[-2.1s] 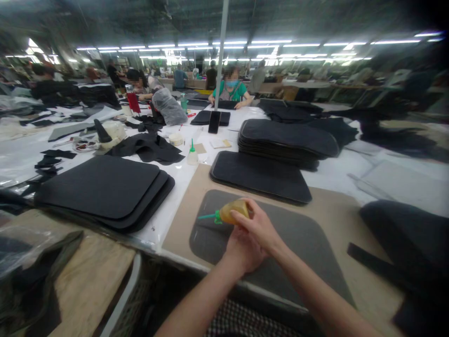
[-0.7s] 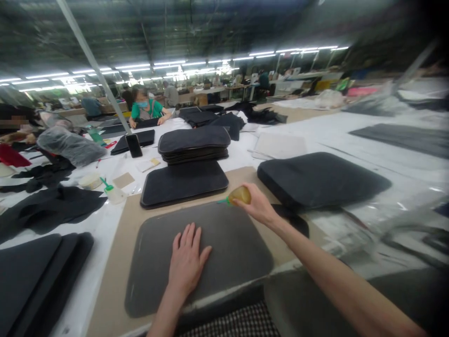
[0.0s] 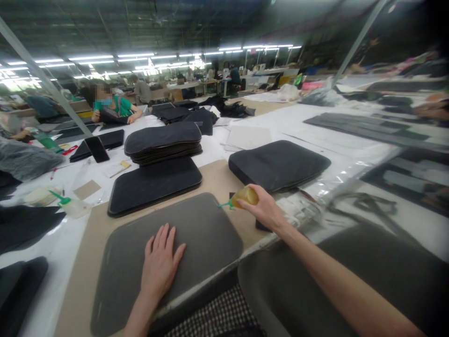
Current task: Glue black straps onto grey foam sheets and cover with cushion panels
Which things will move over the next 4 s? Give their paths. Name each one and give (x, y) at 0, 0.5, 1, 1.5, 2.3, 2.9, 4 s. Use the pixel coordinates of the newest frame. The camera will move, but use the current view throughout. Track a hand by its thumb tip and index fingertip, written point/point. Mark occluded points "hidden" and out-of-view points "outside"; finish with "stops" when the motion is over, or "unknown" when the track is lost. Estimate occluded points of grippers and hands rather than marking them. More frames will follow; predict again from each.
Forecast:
yellow glue bottle with green nozzle: (244, 198) (277, 237) (283, 257) (149, 289) (113, 305) (120, 297) (241, 242)
left hand: (182, 247)/(175, 229) (183, 247)/(176, 229) (181, 246)/(176, 228) (114, 278)/(122, 263) (111, 291)/(123, 277) (114, 290)/(123, 278) (116, 287)/(125, 276)
right hand: (239, 200)/(245, 189) (274, 238)/(278, 223) (287, 254)/(282, 240) (144, 299)/(149, 265) (106, 324)/(109, 286) (108, 317)/(115, 282) (237, 252)/(232, 228)

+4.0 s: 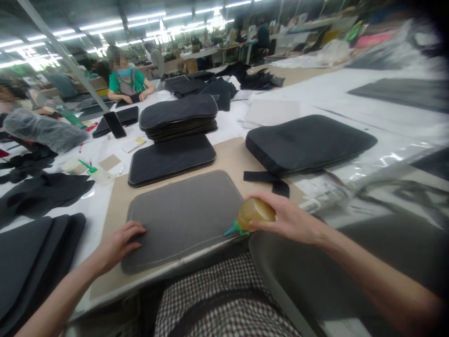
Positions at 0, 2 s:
yellow glue bottle with green nozzle: (254, 214) (230, 174)
right hand: (249, 223)/(245, 202) (228, 171)/(229, 171)

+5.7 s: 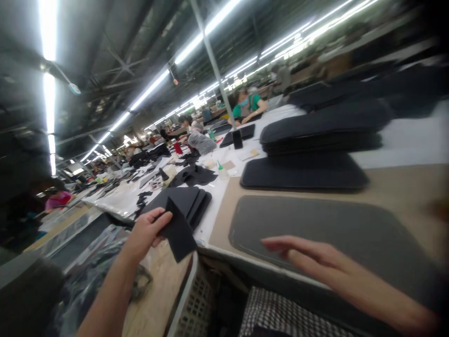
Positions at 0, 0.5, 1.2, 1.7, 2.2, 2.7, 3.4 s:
black fabric strap: (178, 232) (324, 298) (354, 286) outside outside (301, 277) (353, 311)
left hand: (172, 215)/(170, 221) (309, 267)/(314, 264) (316, 241)/(314, 244) (357, 283)/(388, 304) (393, 315)/outside (296, 241)/(291, 240) (327, 311)/(346, 323)

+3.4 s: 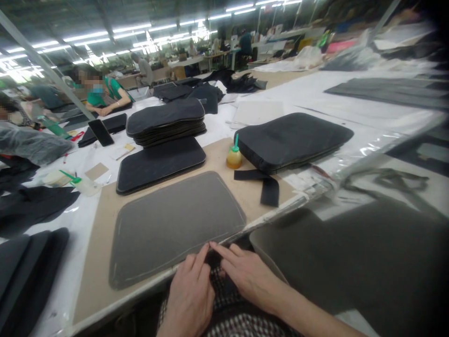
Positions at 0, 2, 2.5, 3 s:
black fabric strap: (213, 262) (206, 221) (205, 208) (205, 208)
left hand: (202, 281)/(212, 277) (185, 188)/(185, 194) (190, 177)/(187, 181) (191, 178)/(187, 181)

